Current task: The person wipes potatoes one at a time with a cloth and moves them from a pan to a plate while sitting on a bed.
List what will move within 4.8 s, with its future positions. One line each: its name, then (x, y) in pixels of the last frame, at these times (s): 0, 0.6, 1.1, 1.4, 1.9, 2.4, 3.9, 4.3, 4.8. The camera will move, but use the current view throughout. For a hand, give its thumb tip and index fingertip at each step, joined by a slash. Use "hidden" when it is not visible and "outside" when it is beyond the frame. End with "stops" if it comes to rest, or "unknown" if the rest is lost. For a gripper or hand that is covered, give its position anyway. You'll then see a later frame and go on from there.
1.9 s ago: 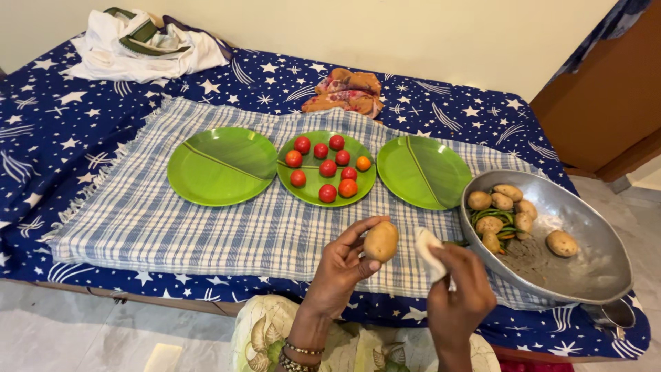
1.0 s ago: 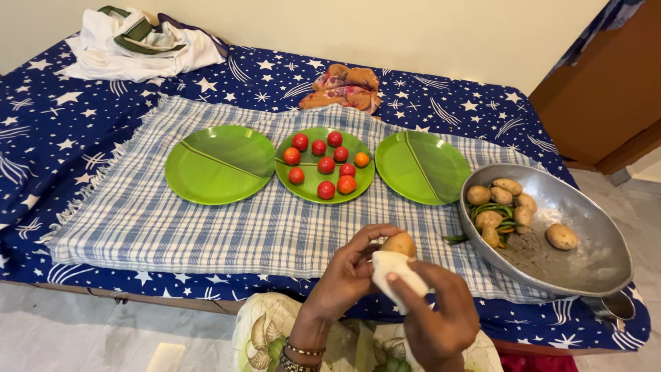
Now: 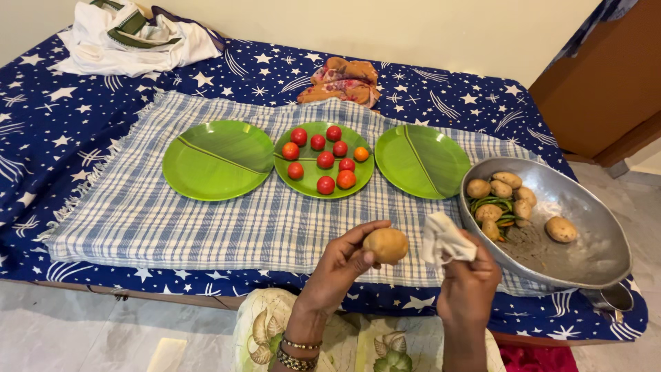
small white wiping cloth: (444, 241) (426, 235) (421, 235) (422, 236) (403, 239) (399, 235) (411, 251) (430, 258) (429, 241)
left hand: (377, 253)/(387, 224) (363, 234)/(388, 226) (370, 234)/(393, 226) (376, 238)/(382, 218) (376, 244)/(389, 235) (375, 241)/(387, 232) (395, 283)/(397, 226) (374, 255)/(388, 216) (382, 251)/(380, 220)
right hand: (444, 250)/(452, 228) (439, 251)/(432, 227) (421, 244)/(426, 220) (430, 248)/(431, 222) (415, 262)/(401, 229) (395, 248)/(396, 230) (420, 266)/(413, 249) (429, 270)/(428, 258) (429, 257)/(433, 237)

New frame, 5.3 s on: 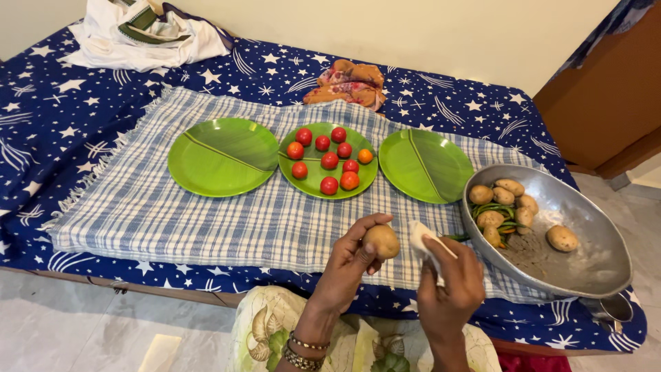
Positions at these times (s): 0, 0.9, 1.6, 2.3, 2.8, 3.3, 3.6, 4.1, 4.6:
oval brown potato: (381, 242) (379, 241) (381, 247) (388, 253) (402, 255) (403, 259) (398, 255) (401, 248) (399, 249)
small white wiping cloth: (424, 241) (423, 255) (410, 259) (415, 259) (438, 248) (430, 248) stops
left hand: (375, 238)/(390, 218) (394, 259)/(380, 219) (404, 270)/(389, 231) (401, 274)/(394, 237) (404, 278)/(397, 245) (409, 278)/(400, 245) (409, 275)/(398, 239) (404, 259)/(397, 236) (413, 269)/(400, 239)
right hand: (426, 261)/(430, 238) (428, 274)/(421, 254) (410, 273)/(411, 250) (413, 272)/(419, 252) (436, 257)/(444, 239) (432, 254)/(434, 236) (427, 267)/(435, 248) stops

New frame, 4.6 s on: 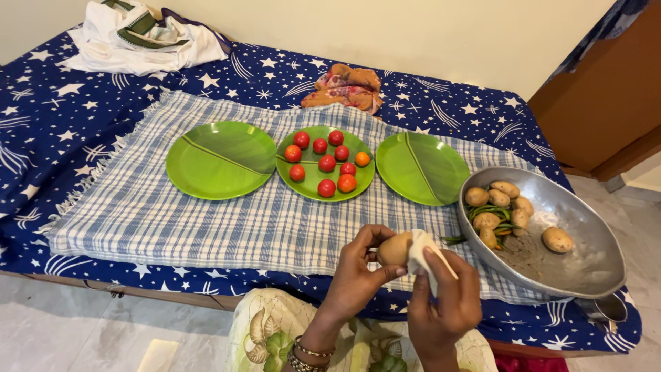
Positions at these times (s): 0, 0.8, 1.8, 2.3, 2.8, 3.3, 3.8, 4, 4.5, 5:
oval brown potato: (396, 250) (387, 242) (390, 250) (385, 247) (364, 231) (247, 165) (248, 166) (249, 169) (253, 174) (251, 177)
small white wiping cloth: (423, 252) (426, 240) (429, 245) (425, 250) (422, 237) (421, 233) stops
left hand: (409, 270)/(396, 240) (371, 234)/(394, 235) (374, 231)/(398, 241) (386, 240)/(393, 241) (362, 223)/(367, 223) (252, 172)/(243, 162) (247, 174)/(246, 160) (253, 174)/(244, 158) (260, 178)/(241, 162) (260, 196)/(229, 170)
right hand: (425, 268)/(432, 250) (427, 255)/(432, 235) (429, 259)/(434, 240) (427, 263)/(432, 244) (425, 247)/(427, 230) (423, 237)/(426, 225) (417, 231)/(421, 220) stops

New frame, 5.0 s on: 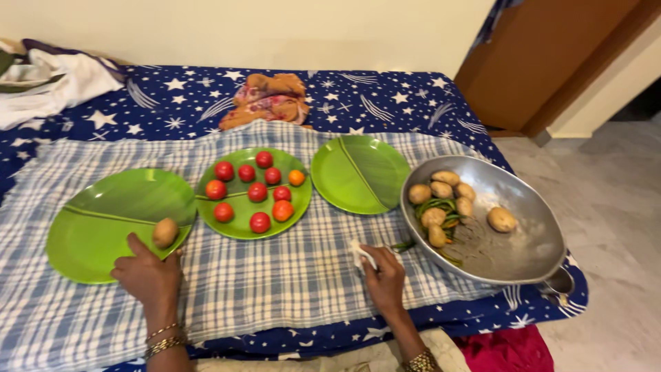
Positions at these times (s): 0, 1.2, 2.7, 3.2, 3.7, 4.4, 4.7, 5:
roundish brown potato: (419, 193) (429, 187) (300, 285) (305, 296) (322, 315) (333, 352) outside outside
small white wiping cloth: (362, 256) (353, 260) (293, 315) (324, 311) (329, 324) (348, 360) (389, 356) outside
left hand: (179, 252)/(128, 234) (436, 197)/(440, 188) (301, 306)/(297, 272) (311, 313)/(305, 274) (321, 325)/(320, 289) (339, 357)/(331, 322) outside/(328, 332) outside/(328, 328)
right hand: (363, 257)/(362, 244) (356, 265)/(354, 252) (305, 332)/(291, 320) (333, 333)/(322, 317) (339, 339)/(330, 321) outside/(353, 363) (392, 364)/(394, 347) outside

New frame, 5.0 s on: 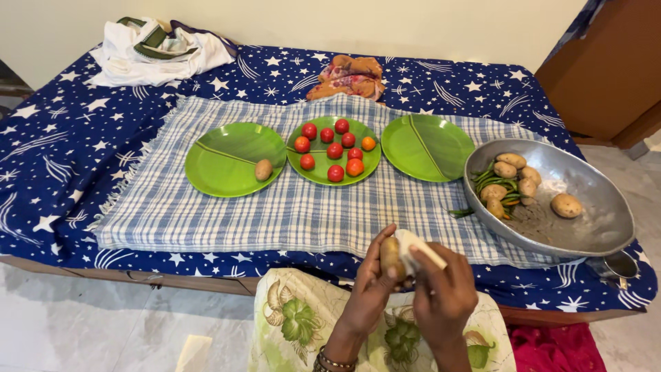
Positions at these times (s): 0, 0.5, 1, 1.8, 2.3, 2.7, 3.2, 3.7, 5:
roundish brown potato: (393, 258) (382, 267) (380, 251) (381, 261) (386, 255) (385, 247) (392, 251) (384, 263) (376, 252)
small white wiping cloth: (415, 250) (393, 264) (382, 274) (419, 251) (418, 248) (397, 263) (392, 266) (397, 268) (400, 244)
left hand: (396, 266)/(392, 225) (364, 247)/(394, 255) (353, 251)/(376, 232) (359, 255)/(386, 237) (381, 261)/(380, 227) (365, 249)/(388, 235) (372, 252)/(394, 246) (366, 251)/(394, 256) (356, 249)/(376, 236)
right hand: (421, 270)/(416, 248) (406, 282)/(393, 266) (402, 286)/(393, 272) (428, 269)/(426, 248) (429, 264)/(428, 243) (410, 277)/(402, 260) (408, 280)/(396, 264) (412, 286)/(403, 266) (414, 262)/(405, 246)

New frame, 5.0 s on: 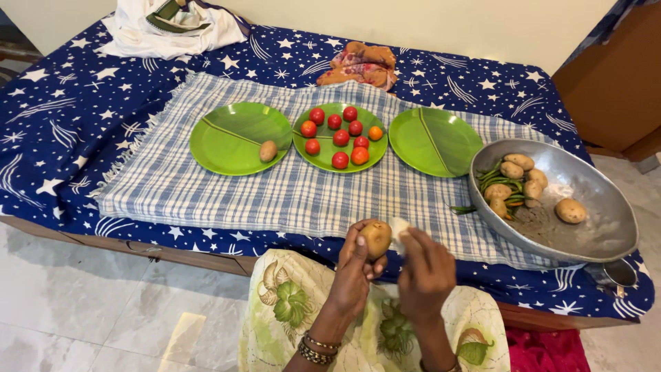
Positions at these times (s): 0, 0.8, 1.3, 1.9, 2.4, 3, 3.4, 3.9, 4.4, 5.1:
small white wiping cloth: (400, 232) (386, 248) (389, 242) (401, 239) (394, 242) (408, 233) (381, 240) (375, 247) (384, 248) (391, 228)
left hand: (356, 234)/(376, 223) (369, 240)/(371, 225) (364, 235)/(373, 225) (364, 238)/(376, 240) (352, 233)/(377, 236) (351, 231)/(370, 228) (362, 239)/(368, 225) (369, 249)/(369, 219) (378, 256)/(377, 224) (380, 265)/(375, 237)
right hand: (412, 251)/(405, 235) (396, 264)/(389, 250) (398, 262)/(390, 245) (408, 257)/(398, 242) (402, 262)/(390, 247) (414, 251)/(406, 238) (388, 258)/(378, 247) (379, 262)/(371, 253) (387, 262)/(379, 253) (403, 242)/(396, 226)

